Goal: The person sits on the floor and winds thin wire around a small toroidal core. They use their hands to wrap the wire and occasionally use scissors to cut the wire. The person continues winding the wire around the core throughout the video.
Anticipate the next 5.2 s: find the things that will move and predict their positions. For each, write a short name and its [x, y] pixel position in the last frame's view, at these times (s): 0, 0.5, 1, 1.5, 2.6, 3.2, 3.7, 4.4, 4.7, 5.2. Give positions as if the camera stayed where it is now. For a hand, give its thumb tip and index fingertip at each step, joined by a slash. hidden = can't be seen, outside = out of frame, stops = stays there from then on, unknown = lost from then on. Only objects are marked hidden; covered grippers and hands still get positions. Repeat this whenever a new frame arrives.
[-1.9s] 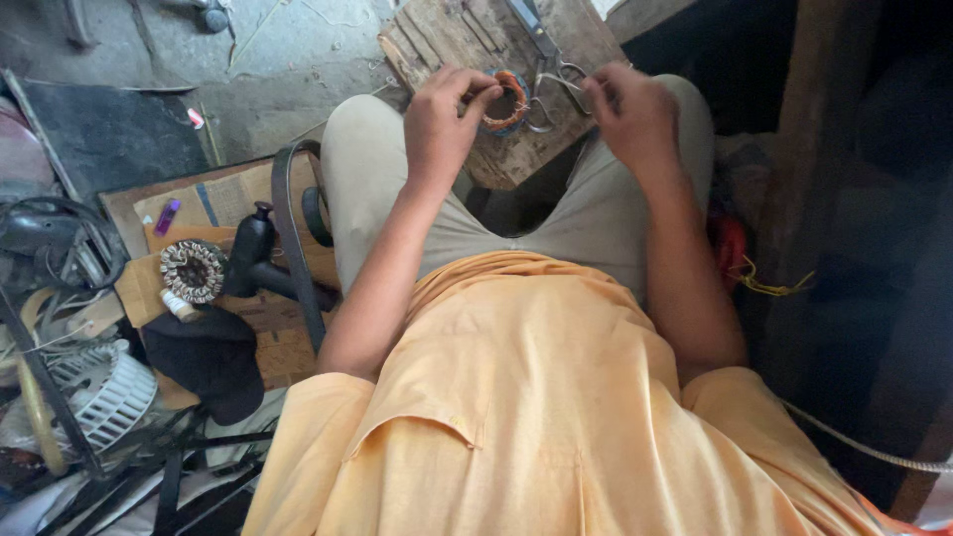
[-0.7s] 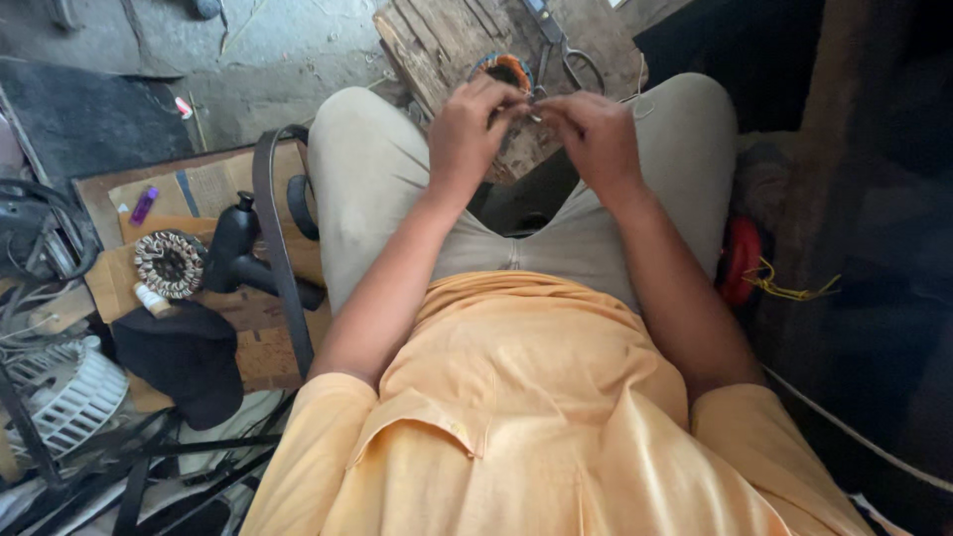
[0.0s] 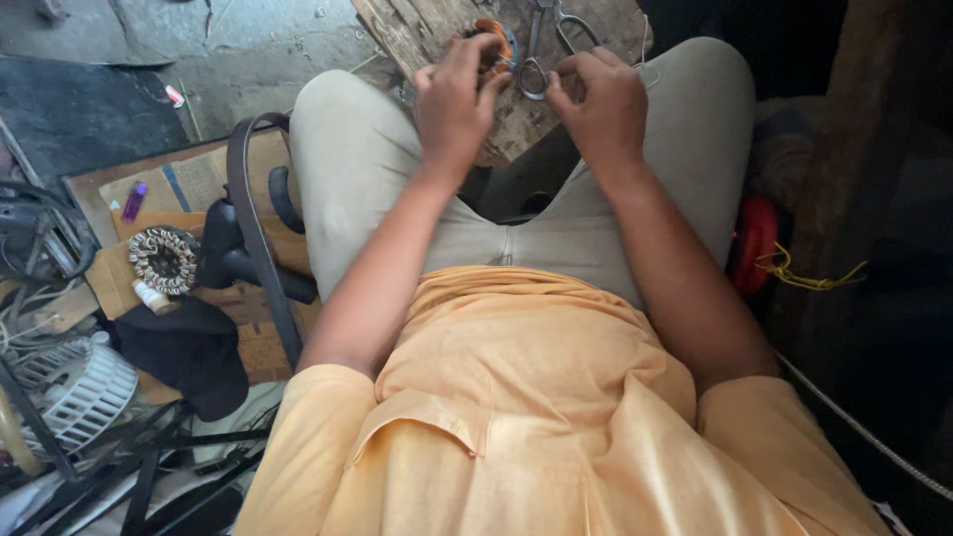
blue stator ring with copper windings: [487, 49] [476, 48] [482, 54] [481, 57] [482, 68] [482, 71] [482, 71] [482, 71] [485, 78] [480, 59]
thin white binding thread: [545, 74] [513, 77] [515, 72] [516, 89] [510, 85] [505, 88] [454, 79] [501, 92] [510, 97] [522, 89]
left hand: [507, 77]/[492, 41] [460, 57]/[458, 29] [470, 72]/[469, 40] [482, 88]/[483, 53] [485, 74]/[489, 65] [417, 25]/[420, 15] outside [466, 80]/[466, 66] [479, 90]/[473, 83] [362, 23]/[355, 22]
right hand: [552, 77]/[562, 73] [518, 79]/[528, 81] [520, 73]/[528, 86] [521, 86]/[536, 88] [511, 89]/[521, 84] [516, 103]/[535, 102] [521, 112]/[539, 114] [520, 101]/[526, 88] [518, 99]/[524, 88] [535, 85]/[539, 77]

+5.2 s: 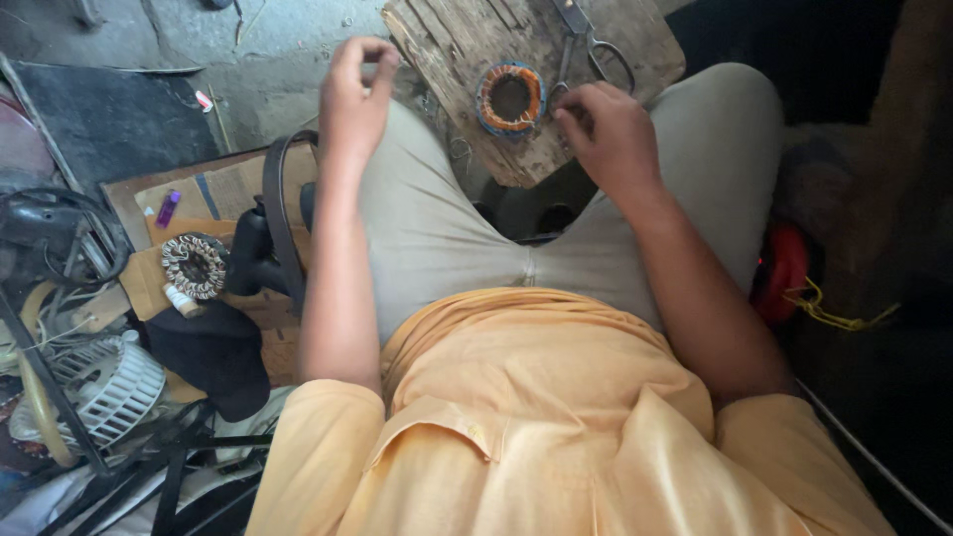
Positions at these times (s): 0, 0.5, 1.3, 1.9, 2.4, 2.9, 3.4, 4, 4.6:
left hand: [393, 53]/[386, 51] [388, 41]/[375, 31] [403, 112]/[395, 116] [434, 149]/[427, 150] [442, 154]/[436, 153] [439, 150]/[435, 149] [434, 135]/[431, 134] [412, 108]/[414, 105] [473, 125]/[475, 126]
right hand: [562, 116]/[565, 108] [561, 138]/[568, 45] [547, 143]/[538, 50] [544, 142]/[531, 64] [535, 151]/[519, 78] [536, 138]/[527, 70] [550, 143]/[542, 75] [548, 158]/[534, 86] [575, 154]/[578, 85]

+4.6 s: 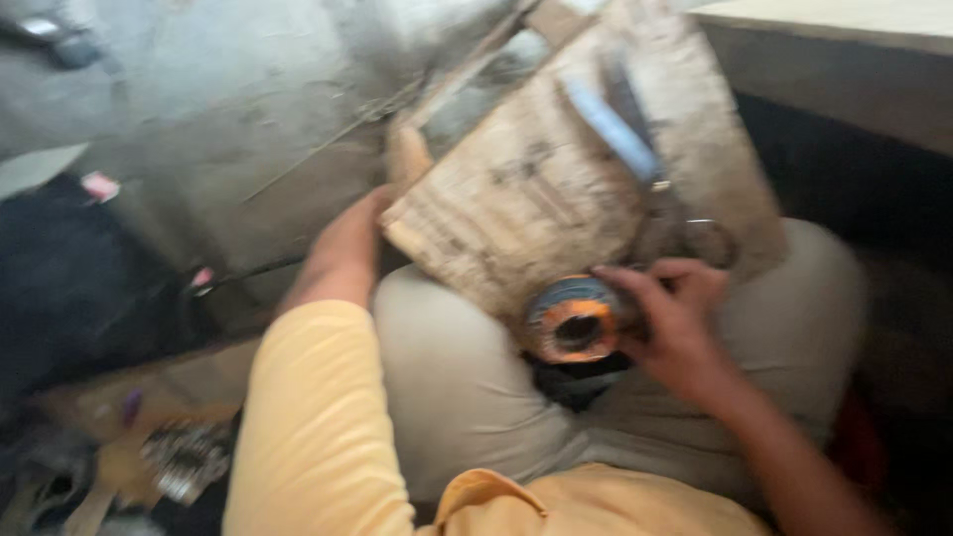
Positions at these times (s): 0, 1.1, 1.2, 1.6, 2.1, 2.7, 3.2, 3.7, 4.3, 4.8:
thin white binding thread: hidden hidden hidden [374, 153] [555, 376] [575, 430] [561, 443] [543, 425] [517, 395] [525, 415]
left hand: [431, 205]/[431, 199] [349, 225]/[348, 226] [347, 211]/[347, 210] [391, 177]/[396, 163] [536, 380]/[535, 350] [587, 399]/[596, 387] [525, 376]/[515, 369] [516, 425]/[505, 404] [421, 441]/[417, 422] [352, 425]/[293, 464]
right hand: [612, 342]/[606, 275] [579, 357]/[564, 298] [578, 359]/[567, 299] [654, 370]/[650, 312] [573, 412]/[554, 400] [825, 476]/[785, 466] outside/[839, 499] [601, 449]/[594, 431] [535, 400]/[543, 383] [536, 421]/[542, 405]

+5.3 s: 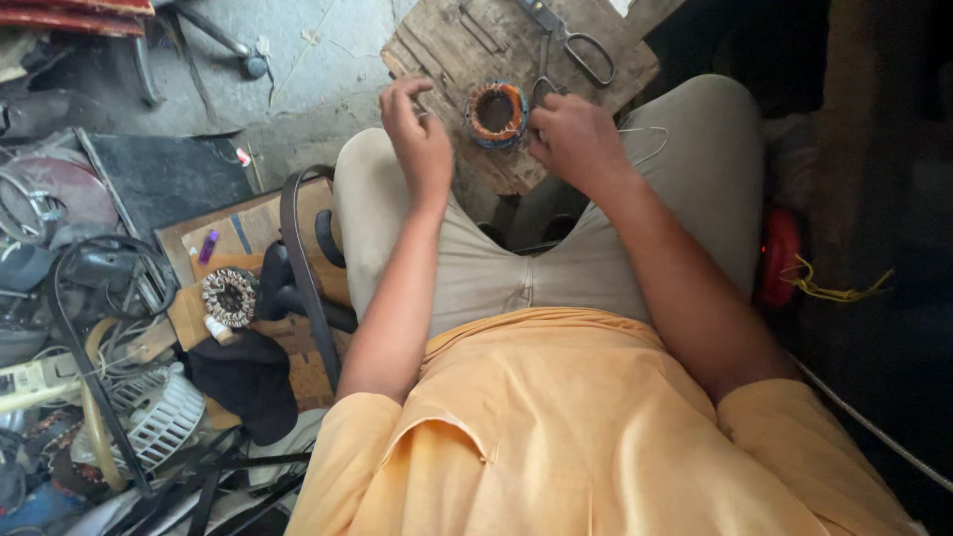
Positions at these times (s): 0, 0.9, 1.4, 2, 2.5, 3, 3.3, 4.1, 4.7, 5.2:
thin white binding thread: [524, 134] [525, 136] [533, 133] [491, 123] [517, 132] [527, 138] [520, 129] [518, 137] [519, 144] [519, 151]
left hand: [424, 112]/[425, 89] [511, 118]/[508, 112] [489, 100]/[475, 97] [293, 81]/[301, 82] [324, 98]/[252, 130] [498, 117]/[503, 106] [488, 115]/[489, 111] [504, 154]/[512, 138] [526, 168]/[523, 126] [523, 178]/[531, 172]

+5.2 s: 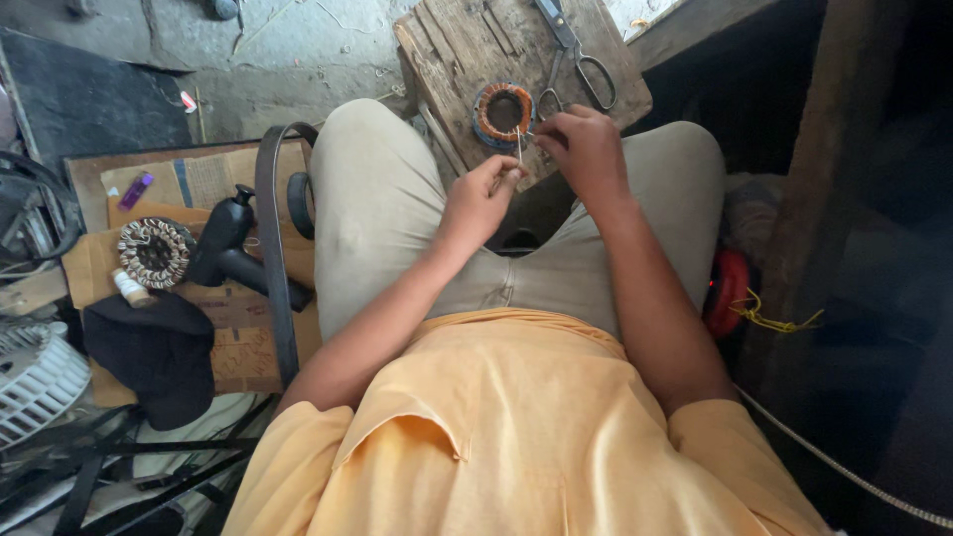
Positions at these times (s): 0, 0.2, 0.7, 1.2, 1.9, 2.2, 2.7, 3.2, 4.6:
left hand: [520, 176]/[526, 172] [504, 204]/[494, 196] [498, 108]/[491, 82] [500, 139]/[477, 115] [504, 153]/[510, 155] [500, 144]/[511, 155] [517, 138]/[514, 145] [516, 142]/[518, 140] [514, 137]/[509, 130]
right hand: [540, 141]/[542, 130] [543, 140]/[534, 129] [532, 149]/[533, 137] [528, 154]/[531, 142] [528, 166]/[532, 154] [527, 162]/[527, 151] [530, 165]/[528, 150] [517, 148]/[523, 139] [523, 140]/[532, 102]

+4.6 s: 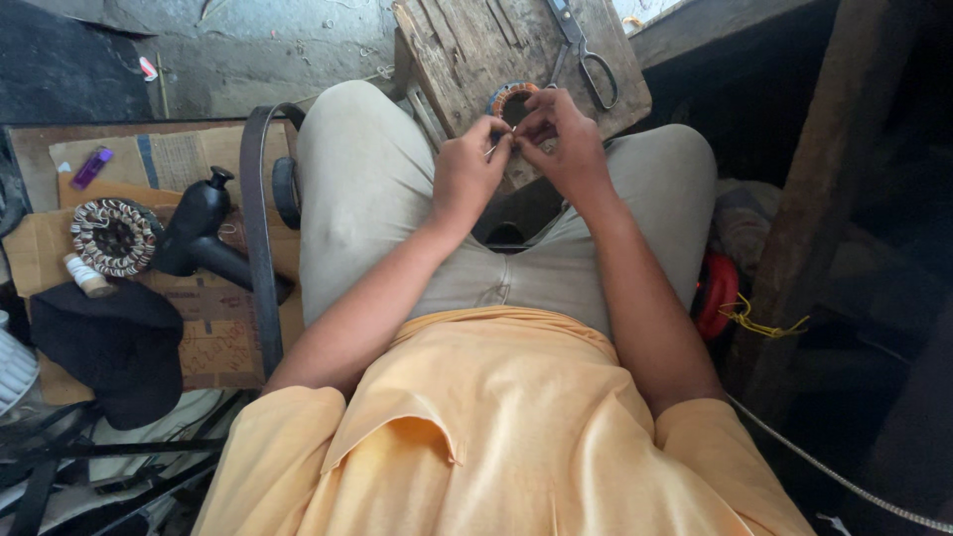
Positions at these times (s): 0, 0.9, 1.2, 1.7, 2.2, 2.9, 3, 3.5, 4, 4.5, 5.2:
left hand: [510, 136]/[504, 129] [511, 137]/[509, 130] [511, 140]/[507, 136] [512, 140]/[507, 138] [512, 138]/[505, 138] [510, 137]/[503, 136] [511, 137]/[502, 134] [507, 137]/[502, 147] [511, 153]/[499, 159] [503, 144]/[506, 158] [504, 142]/[508, 135]
right hand: [519, 140]/[531, 102] [522, 147]/[527, 118] [534, 128]/[541, 95] [530, 137]/[530, 124] [524, 141]/[528, 131] [525, 129]/[530, 121] [525, 127]/[530, 118] [524, 127]/[527, 118] [522, 115]/[528, 109] [528, 117]/[533, 108] [515, 144]/[514, 129]

